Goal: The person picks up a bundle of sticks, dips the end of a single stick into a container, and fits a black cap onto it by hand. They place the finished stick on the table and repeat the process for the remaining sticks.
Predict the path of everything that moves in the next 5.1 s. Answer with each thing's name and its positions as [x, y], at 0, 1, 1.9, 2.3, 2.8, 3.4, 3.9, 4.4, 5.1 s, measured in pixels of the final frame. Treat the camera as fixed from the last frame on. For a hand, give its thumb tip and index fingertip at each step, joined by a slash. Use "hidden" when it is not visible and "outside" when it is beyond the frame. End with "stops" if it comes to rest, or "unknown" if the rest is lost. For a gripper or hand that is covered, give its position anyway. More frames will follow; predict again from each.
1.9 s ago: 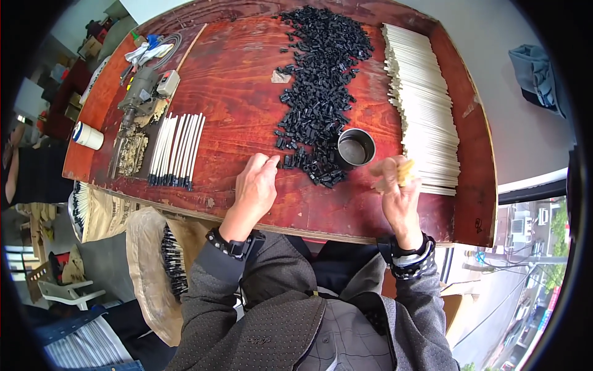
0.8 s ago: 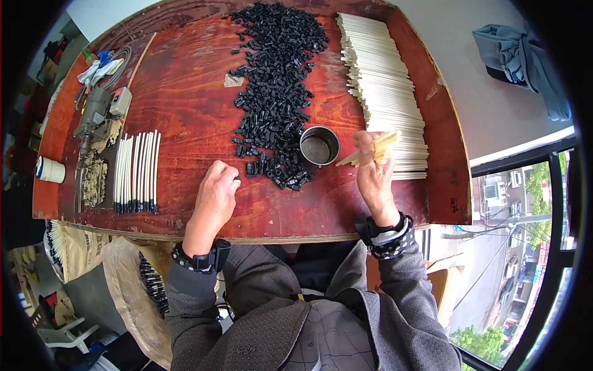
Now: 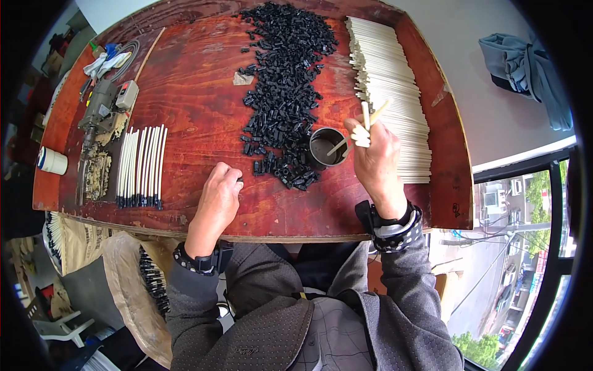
bundle of pale wooden sticks: [362, 137] [375, 163] [363, 162] [386, 164] [357, 138] [368, 166] [348, 174] [357, 172] [373, 168]
pale wooden stick: [357, 132] [354, 159] [149, 167] hidden hidden hidden hidden hidden hidden
pale wooden stick: hidden hidden hidden [377, 156] [354, 135] [344, 164] [329, 172] [126, 157] hidden
small black cap: [240, 180] [299, 194] hidden hidden hidden hidden hidden hidden hidden
left hand: [236, 185]/[237, 179] [296, 201]/[296, 193] [171, 197]/[169, 192] [284, 193]/[287, 180] [280, 194]/[282, 185] [280, 192]/[279, 186] [280, 197]/[280, 191] [127, 192]/[127, 193] [253, 180]/[256, 170]
right hand: [350, 125]/[357, 125] [365, 140]/[357, 152] [366, 137]/[347, 158] [385, 137]/[368, 158] [347, 127]/[353, 133] [363, 139]/[346, 161] [337, 151]/[328, 166] [363, 139]/[343, 162] [368, 147]/[353, 166]

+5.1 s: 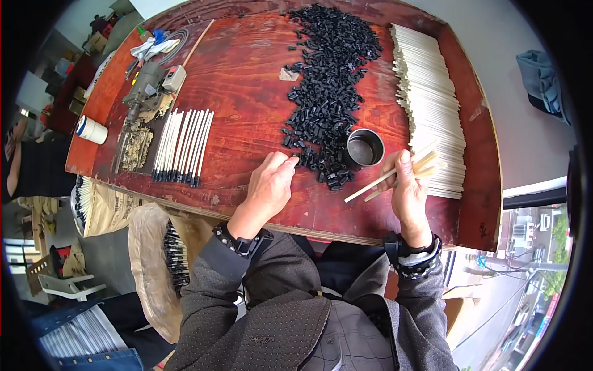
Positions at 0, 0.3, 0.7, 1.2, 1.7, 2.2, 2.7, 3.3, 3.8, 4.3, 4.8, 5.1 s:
bundle of pale wooden sticks: [408, 173] [431, 165] [405, 142] [419, 169] [405, 171] [407, 164] [397, 176] [408, 173] [432, 159] [426, 159] [405, 169] [387, 168]
pale wooden stick: [392, 172] [414, 157] [397, 141] [398, 161] [378, 168] [361, 159] [167, 140] hidden hidden hidden hidden hidden
pale wooden stick: hidden hidden hidden hidden hidden hidden hidden hidden [417, 150] [412, 148] [384, 165] [364, 165]
small black cap: hidden [291, 175] [298, 177] [307, 180] [320, 184] [305, 182] hidden hidden hidden hidden hidden hidden
small black cap: hidden hidden [292, 158] [292, 158] [292, 158] [292, 158] [292, 158] [292, 158] [292, 162] [303, 172] [329, 189] [312, 185]
left hand: [291, 171]/[295, 161] [289, 176]/[293, 169] [290, 180]/[294, 170] [307, 184]/[310, 174] [313, 183]/[313, 175] [294, 182]/[291, 178] [167, 170]/[164, 172] [213, 166]/[212, 158] [291, 165]/[293, 155] [299, 177]/[301, 168] [326, 196]/[326, 189] [306, 189]/[306, 182]
right hand: [405, 150]/[388, 168] [425, 141]/[409, 157] [392, 128]/[394, 135] [415, 138]/[398, 158] [401, 146]/[383, 163] [398, 147]/[387, 157] [413, 142]/[388, 168] [424, 142]/[402, 162] [420, 135]/[411, 149] [419, 128]/[407, 145] [402, 136]/[389, 159] [381, 144]/[373, 155]

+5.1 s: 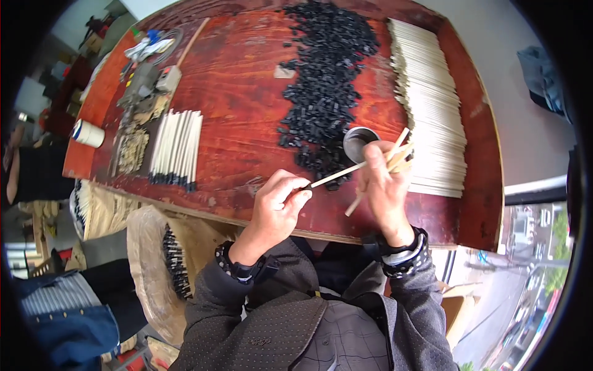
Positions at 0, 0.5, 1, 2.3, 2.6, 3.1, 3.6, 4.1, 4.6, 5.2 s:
bundle of pale wooden sticks: [384, 169] [398, 171] [415, 163] [407, 165] [389, 169] [401, 168] [413, 171] [406, 174] [412, 146] [420, 162]
pale wooden stick: [359, 166] [208, 146] [210, 148] [210, 148] [210, 148] [210, 148] hidden hidden hidden hidden
pale wooden stick: hidden hidden [398, 164] [382, 164] [370, 169] [207, 147] stops
pale wooden stick: hidden hidden hidden hidden hidden hidden hidden hidden [410, 143] [413, 155]
small black cap: [307, 187] [249, 186] [203, 186] [203, 186] [203, 186] hidden hidden hidden hidden hidden
small black cap: hidden hidden hidden [327, 191] [318, 191] [250, 184] [201, 179] stops
small black cap: hidden hidden hidden hidden hidden hidden hidden [328, 190] [322, 188] [313, 187]
left hand: [301, 191]/[301, 184] [197, 182]/[195, 177] [301, 176]/[304, 166] [323, 197]/[329, 187] [315, 194]/[317, 183] [205, 181]/[201, 175] [314, 191]/[318, 180] [324, 194]/[328, 183] [318, 197]/[323, 188] [314, 191]/[316, 183]
right hand: [377, 144]/[369, 156] [404, 140]/[380, 158] [420, 137]/[397, 158] [402, 133]/[387, 161] [374, 146]/[365, 163] [406, 135]/[395, 158] [415, 148]/[401, 162] [402, 153]/[396, 169] [397, 125]/[402, 137] [423, 134]/[407, 154]

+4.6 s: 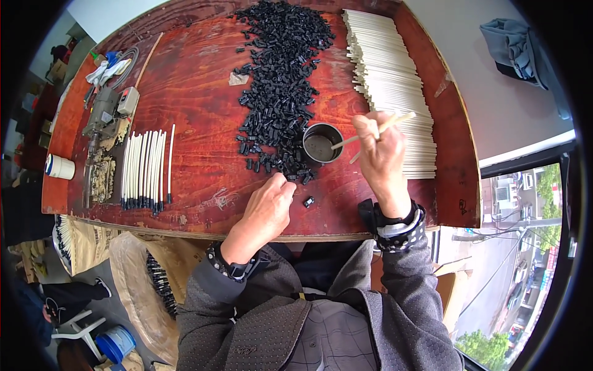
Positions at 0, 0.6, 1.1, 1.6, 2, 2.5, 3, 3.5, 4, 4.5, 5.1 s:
bundle of pale wooden sticks: [375, 134] [385, 149] [361, 167] [348, 170] [370, 161] [370, 148] [352, 130] [366, 154] hidden hidden hidden
pale wooden stick: [373, 132] [378, 144] [344, 164] [342, 166] [185, 162] [167, 161] [167, 161] [167, 161] [167, 161] [167, 161] hidden
pale wooden stick: hidden hidden hidden hidden hidden [364, 152] [351, 129] [348, 158] [347, 167] [225, 144] [169, 162]
small black cap: [289, 190] [279, 190] [290, 189] [288, 194] [176, 199] [170, 197] [170, 197] [170, 197] [170, 197] [170, 197] hidden
small black cap: [309, 201] [309, 201] [309, 201] [309, 201] [309, 201] [309, 201] [300, 199] [290, 197] [295, 207] [227, 203] [169, 198]
left hand: [287, 199]/[291, 189] [281, 194]/[283, 185] [281, 189]/[283, 183] [281, 196]/[279, 191] [179, 203]/[178, 205] [279, 204]/[279, 196] [307, 211]/[307, 204] [290, 203]/[288, 196] [295, 211]/[294, 205] [212, 197]/[209, 191] [206, 195]/[205, 187]
right hand: [356, 115]/[363, 126] [384, 121]/[371, 144] [368, 129]/[350, 158] [347, 140]/[337, 163] [376, 128]/[356, 138] [380, 121]/[361, 146] [345, 114]/[353, 129] [366, 121]/[353, 156] [359, 128]/[348, 162] [355, 134]/[340, 147] [367, 124]/[353, 147]

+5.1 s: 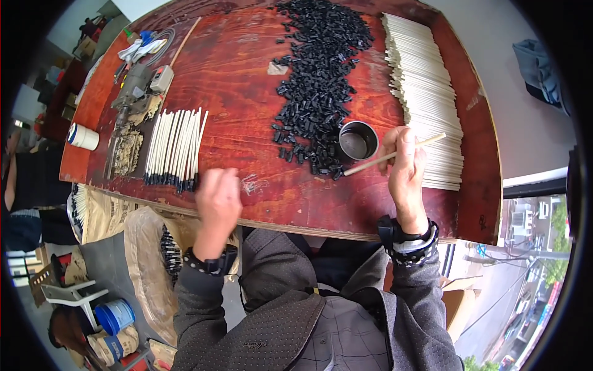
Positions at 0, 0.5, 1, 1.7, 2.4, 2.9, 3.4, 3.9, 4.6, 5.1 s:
pale wooden stick: [395, 154] [412, 143] [404, 145] [366, 166] [208, 146] [202, 138] [201, 146] stops
small black cap: hidden hidden [304, 178] [309, 191] hidden hidden hidden hidden hidden hidden
left hand: [235, 179]/[235, 171] [309, 180]/[310, 173] [305, 183]/[303, 175] [312, 194]/[310, 188] [200, 183]/[195, 174] [205, 162]/[193, 146] [194, 161]/[169, 150] [190, 158]/[162, 153] [219, 165]/[190, 152] [214, 165]/[196, 150]
right hand: [405, 128]/[388, 149] [411, 123]/[399, 141] [409, 119]/[396, 146] [368, 140]/[358, 160] [368, 133]/[359, 138] [368, 136]/[360, 139] [360, 142]/[357, 145] [357, 144]/[354, 145] [352, 148]/[351, 149] [349, 148]/[349, 150]

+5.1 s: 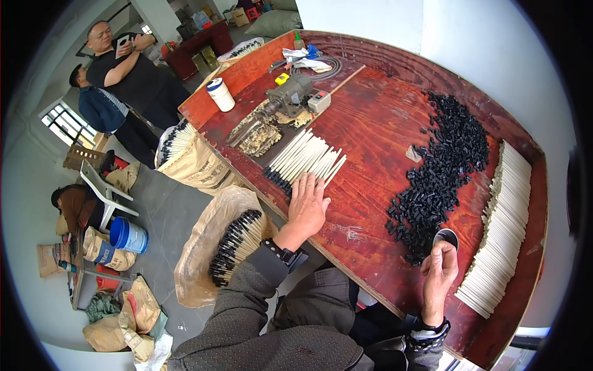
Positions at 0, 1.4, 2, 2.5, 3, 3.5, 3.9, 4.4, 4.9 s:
right hand: [437, 247]/[435, 248] [414, 260]/[412, 263] [465, 289]/[471, 284] [475, 308]/[480, 290] [475, 307]/[478, 294] [475, 305]/[476, 299] [470, 307]/[472, 304] stops

